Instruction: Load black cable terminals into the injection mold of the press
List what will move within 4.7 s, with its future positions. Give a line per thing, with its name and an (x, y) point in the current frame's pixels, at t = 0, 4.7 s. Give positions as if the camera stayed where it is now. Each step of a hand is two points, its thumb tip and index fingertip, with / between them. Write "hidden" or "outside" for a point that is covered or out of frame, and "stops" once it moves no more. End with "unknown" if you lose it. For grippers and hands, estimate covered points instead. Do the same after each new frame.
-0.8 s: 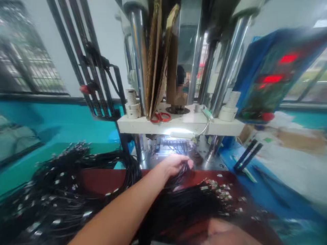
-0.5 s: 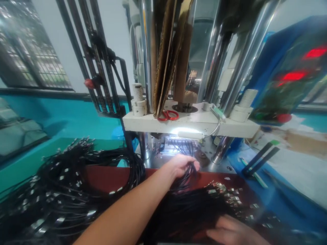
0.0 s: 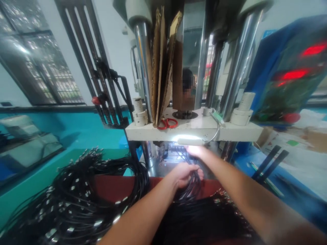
bunch of black cables: (191, 184) (136, 173)
left hand: (199, 167)/(200, 169) outside

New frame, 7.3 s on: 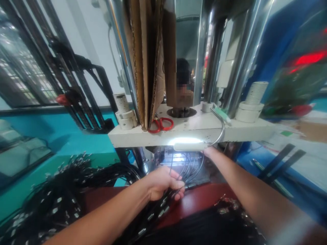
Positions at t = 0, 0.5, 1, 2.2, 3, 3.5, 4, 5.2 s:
bunch of black cables with metal terminals: (176, 185) (183, 184) (185, 182) (184, 184) (179, 187) (179, 190) (178, 189) (179, 198)
long metal fixture bar: (185, 154) (184, 154) (184, 154) (180, 154) hidden hidden hidden (173, 156)
left hand: (188, 187)/(183, 183) (188, 187)/(184, 185) (170, 155)/(176, 146) (168, 157)/(174, 148) (168, 159)/(174, 147) (167, 156)/(171, 145) (171, 158)/(176, 149) (156, 186)/(159, 191)

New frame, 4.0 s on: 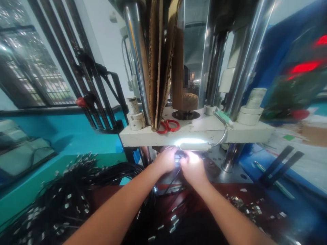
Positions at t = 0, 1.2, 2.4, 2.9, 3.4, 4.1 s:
bunch of black cables with metal terminals: (183, 189) (184, 196) (186, 194) stops
left hand: (175, 159)/(180, 150) (162, 185)/(165, 190) (172, 157)/(181, 149) stops
right hand: (186, 159)/(182, 154) (188, 153)/(188, 157) (180, 161)/(179, 153) (180, 162)/(179, 153) (180, 160)/(177, 154) (182, 159)/(180, 153)

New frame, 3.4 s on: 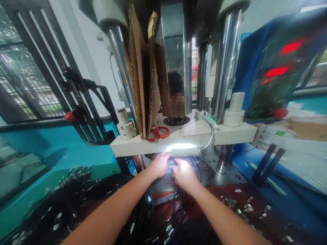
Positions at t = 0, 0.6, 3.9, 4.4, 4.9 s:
bunch of black cables with metal terminals: (182, 199) (182, 199) (186, 188) stops
left hand: (166, 163)/(174, 154) (168, 164)/(174, 155) (191, 158)/(190, 152) unknown
right hand: (174, 166)/(171, 159) (176, 164)/(174, 158) (197, 159)/(191, 154) (192, 158)/(192, 154) (183, 158)/(183, 157)

